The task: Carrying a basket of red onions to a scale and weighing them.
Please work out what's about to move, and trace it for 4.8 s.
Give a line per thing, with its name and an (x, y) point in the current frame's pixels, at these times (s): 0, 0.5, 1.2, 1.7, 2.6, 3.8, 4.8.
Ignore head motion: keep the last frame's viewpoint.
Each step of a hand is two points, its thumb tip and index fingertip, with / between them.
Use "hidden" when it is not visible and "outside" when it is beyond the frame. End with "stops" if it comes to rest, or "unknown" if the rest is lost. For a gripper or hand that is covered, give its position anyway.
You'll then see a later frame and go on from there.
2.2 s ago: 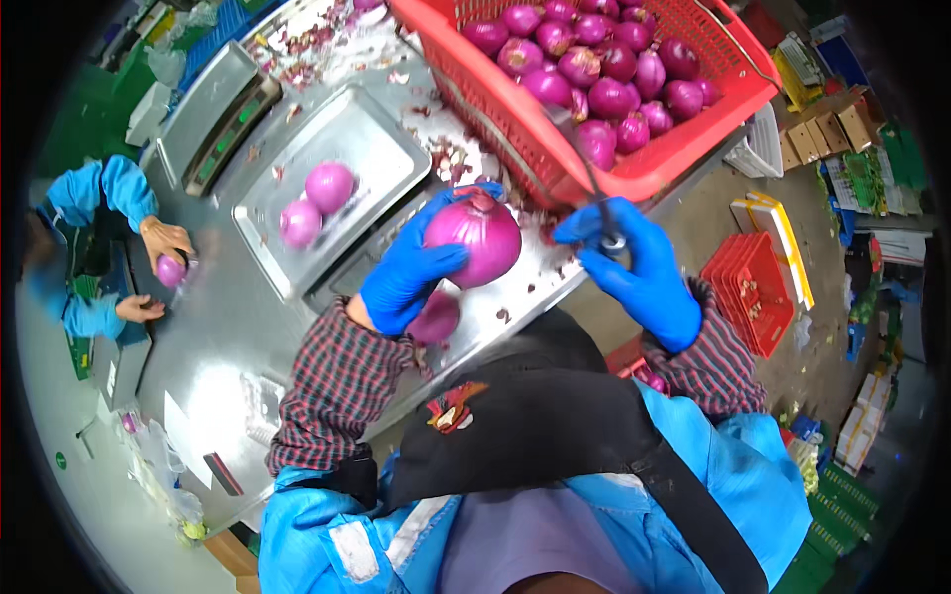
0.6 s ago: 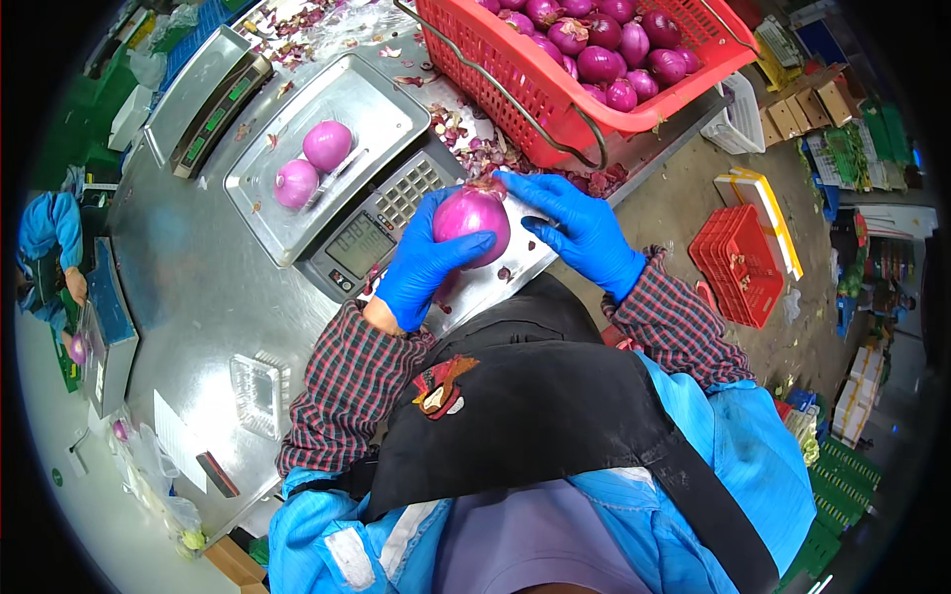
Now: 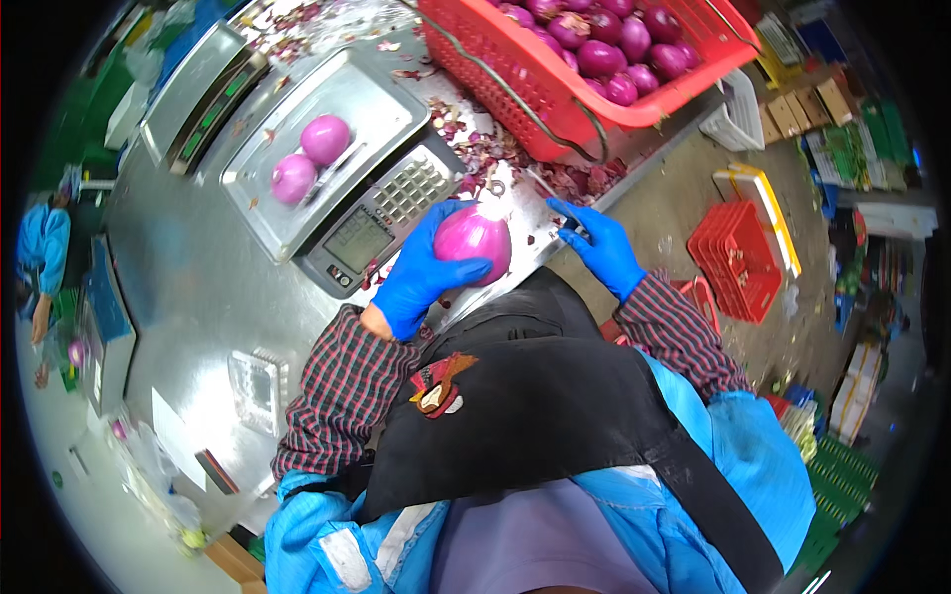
knife: (550, 195) (370, 79) (314, 66) (328, 86) (339, 108) (210, 248) (337, 125)
red onion: (473, 245) (343, 133) (260, 154) (260, 154) (284, 149) (160, 305) (160, 305)
pale red onion: (294, 177) (297, 173) (276, 198) (276, 198) (290, 197) (174, 331) (174, 331)
pale red onion: (325, 138) (325, 138) (325, 138) (325, 138) (339, 154) (186, 309) (186, 309)
clear plastic tray: (312, 163) (312, 163) (312, 163) (312, 163) (321, 179) (182, 315) (182, 315)
clear plastic tray: hidden hidden hidden hidden hidden (270, 390) (238, 366)
clear plastic tray: hidden hidden hidden hidden hidden (270, 390) (238, 366)
left hand: (493, 262)/(478, 210) (318, 174)/(287, 146) (268, 228)/(247, 214) (252, 157)/(247, 136) (283, 199)/(287, 198) (193, 348)/(191, 345) (268, 375)/(257, 367)
right hand: (560, 239)/(545, 198) (358, 155)/(356, 89) (329, 111)/(309, 90) (334, 137)/(326, 114) (347, 122)/(352, 133) (210, 270)/(211, 261) (325, 160)/(320, 158)

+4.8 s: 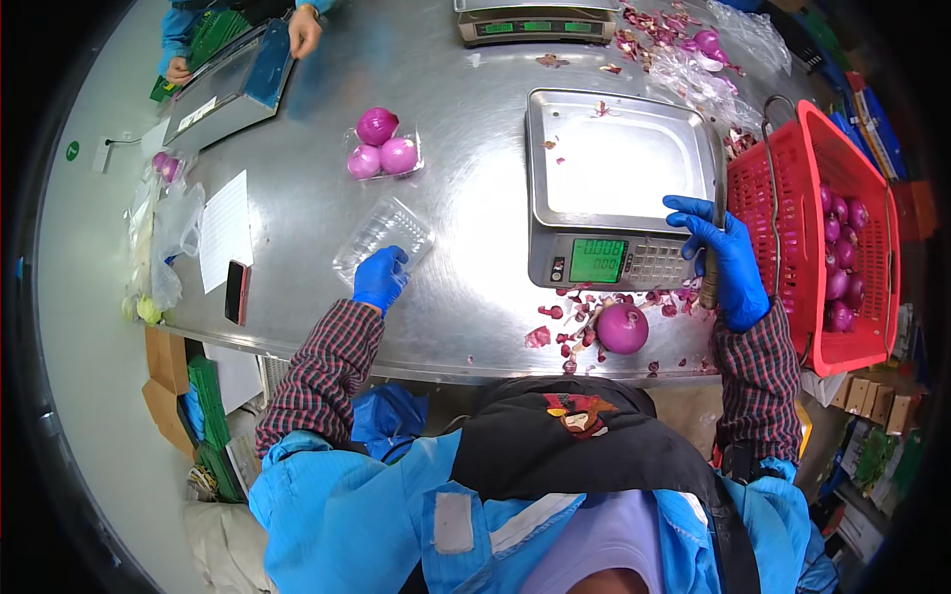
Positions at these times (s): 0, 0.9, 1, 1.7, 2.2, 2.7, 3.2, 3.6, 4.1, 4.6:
knife: (716, 208) (762, 265) (778, 271) (878, 237) (882, 250) (887, 267) (892, 290) (738, 344) (727, 321) (735, 328)
oval red onion: hidden hidden hidden hidden (783, 242) (783, 241) (861, 290) (697, 354) (681, 374) (668, 337)
clear plastic tray: (383, 242) (382, 195) (384, 195) (370, 191) (561, 124) (624, 174) (623, 170) (623, 170) (623, 170) (638, 160)
clear plastic tray: (383, 242) (382, 195) (384, 195) (370, 191) (561, 124) (624, 174) (623, 170) (623, 170) (623, 170) (639, 160)
left hand: (404, 274)/(402, 259) (374, 222)/(373, 211) (372, 220)/(371, 211) (349, 220)/(341, 217) (586, 167)/(586, 159) (642, 188)/(637, 151) (735, 354)/(737, 318) (702, 359)/(698, 329) (692, 374)/(689, 357) (660, 228)/(675, 205)
right hand: (691, 220)/(676, 205) (736, 283)/(728, 265) (752, 297)/(744, 278) (860, 249)/(857, 241) (784, 263)/(788, 229) (778, 261)/(786, 225) (864, 313)/(859, 278) (708, 356)/(720, 320) (708, 343)/(702, 344) (712, 338)/(710, 333)

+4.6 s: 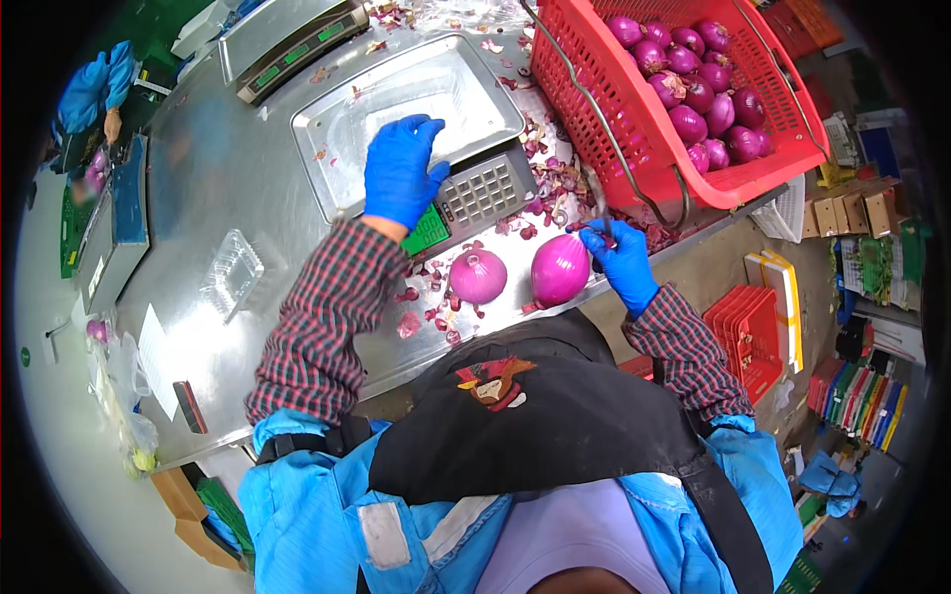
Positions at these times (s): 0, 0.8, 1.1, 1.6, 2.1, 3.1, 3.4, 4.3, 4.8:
knife: (603, 211) (465, 151) (395, 174) (374, 109) (441, 158) (563, 263) (564, 265) (613, 256) (582, 241)
oval red onion: (560, 269) (560, 269) (560, 269) (560, 269) (529, 250) (549, 298) (539, 295) (537, 300) (521, 234)
clear plastic tray: (409, 113) (410, 225) (393, 240) (395, 129) (414, 134) stops
clear plastic tray: (409, 113) (408, 229) (387, 264) (298, 289) (300, 274) stops
left hand: (444, 163)/(443, 132) (405, 265)/(378, 167) (381, 294)/(332, 230) (304, 328)/(261, 320) (377, 328)/(364, 300) (546, 311)/(554, 266) (538, 313)/(554, 264) (521, 335)/(564, 263) (527, 260)/(520, 198)
right hand: (579, 236)/(578, 232) (444, 219)/(442, 209) (382, 230)/(395, 223) (381, 151)/(397, 111) (528, 268)/(538, 226) (589, 286)/(577, 266) (589, 277)/(573, 253) (594, 271)/(584, 246) (577, 254)/(572, 203)

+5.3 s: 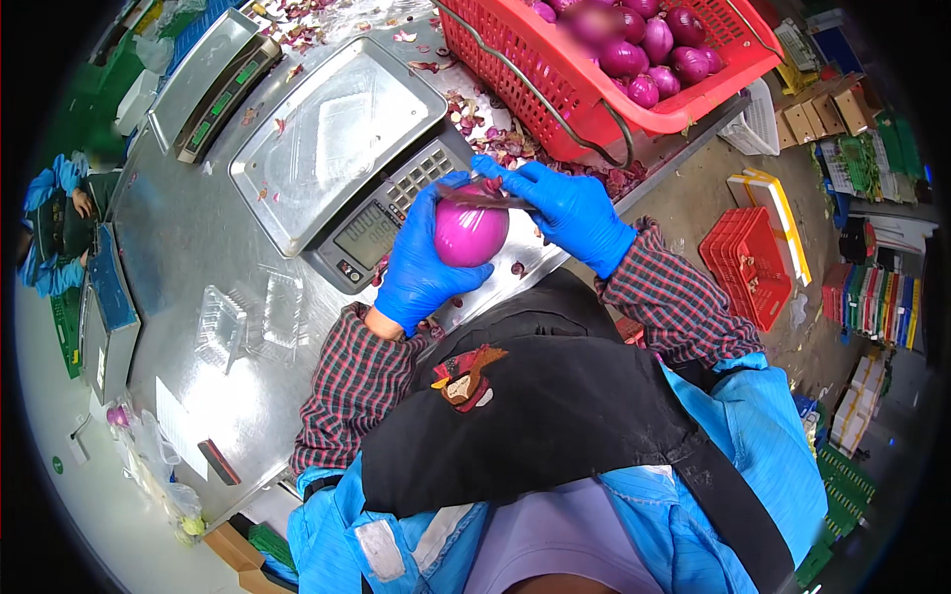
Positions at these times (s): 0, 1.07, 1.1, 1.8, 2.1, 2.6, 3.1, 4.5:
knife: (487, 199) (427, 249) (429, 244) (335, 93) (431, 23) (372, 75) (196, 197) (483, 208)
round red onion: hidden (441, 272) (442, 270) (354, 124) (356, 122) (361, 116) (194, 221) (194, 262)
oval red onion: (471, 226) (347, 151) (345, 152) (314, 173) (308, 174) (314, 162) (174, 270) (186, 291)
clear plastic tray: (345, 134) (345, 134) (345, 134) (345, 134) (345, 134) (340, 153) (186, 253) hidden
clear plastic tray: (282, 307) (282, 307) (282, 307) (282, 307) (282, 307) (282, 307) (282, 307) (301, 177)
left hand: (492, 267)/(464, 181) (347, 169)/(351, 122) (343, 172)/(351, 128) (307, 199)/(320, 167) (264, 240)/(246, 212) (325, 179)/(282, 162) (185, 265)/(172, 252) (303, 219)/(293, 195)
right hand: (533, 202)/(489, 167) (458, 297)/(433, 239) (459, 296)/(434, 238) (362, 138)/(336, 85) (413, 71)/(416, 50) (363, 89)/(382, 95) (184, 232)/(204, 206) (476, 226)/(460, 207)

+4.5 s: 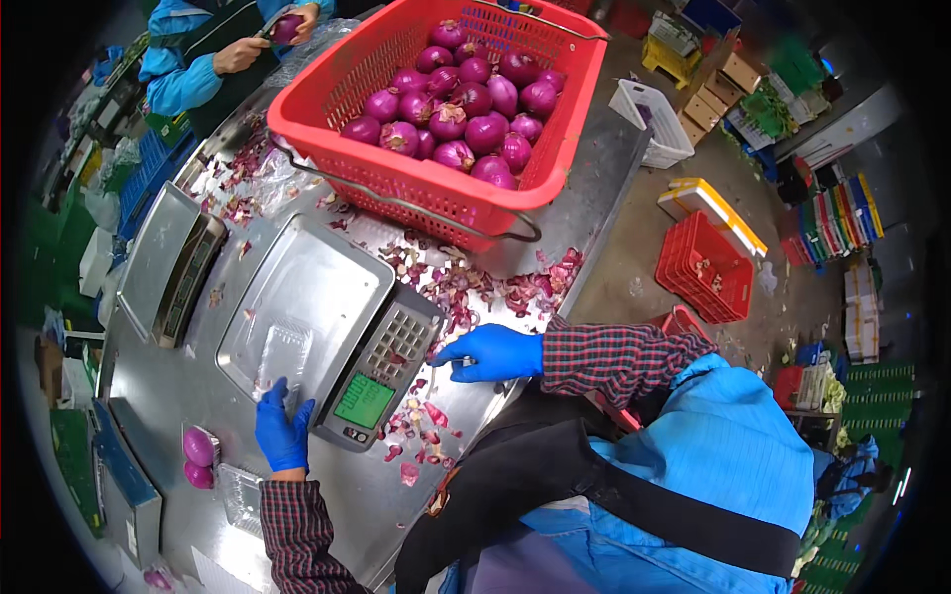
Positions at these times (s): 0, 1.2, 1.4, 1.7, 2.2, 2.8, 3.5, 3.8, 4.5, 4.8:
knife: (458, 361) (546, 274) (542, 295) (516, 311) (399, 297) (401, 298) (476, 323) (480, 320) (492, 313) (498, 309)
dark red onion: hidden (515, 45) (462, 73) (355, 240) (382, 357) (285, 374) (271, 376) stops
large red onion: hidden hidden hidden hidden hidden hidden hidden hidden (449, 75) (395, 270)
left hand: (296, 402)/(280, 381) (510, 42)/(506, 36) (418, 61)/(447, 66) (307, 249)/(350, 212) (344, 366)/(373, 329) (317, 390)/(249, 363) (281, 264)/(264, 215) (454, 100)/(449, 81) (456, 73)/(434, 62) (397, 282)/(372, 248)
right hand: (456, 380)/(437, 364) (562, 283)/(546, 272) (554, 302)/(535, 291) (517, 321)/(495, 307) (394, 335)/(380, 313) (410, 333)/(408, 328) (486, 330)/(477, 325) (506, 317)/(494, 312) (519, 308)/(503, 305) (508, 326)/(482, 309)

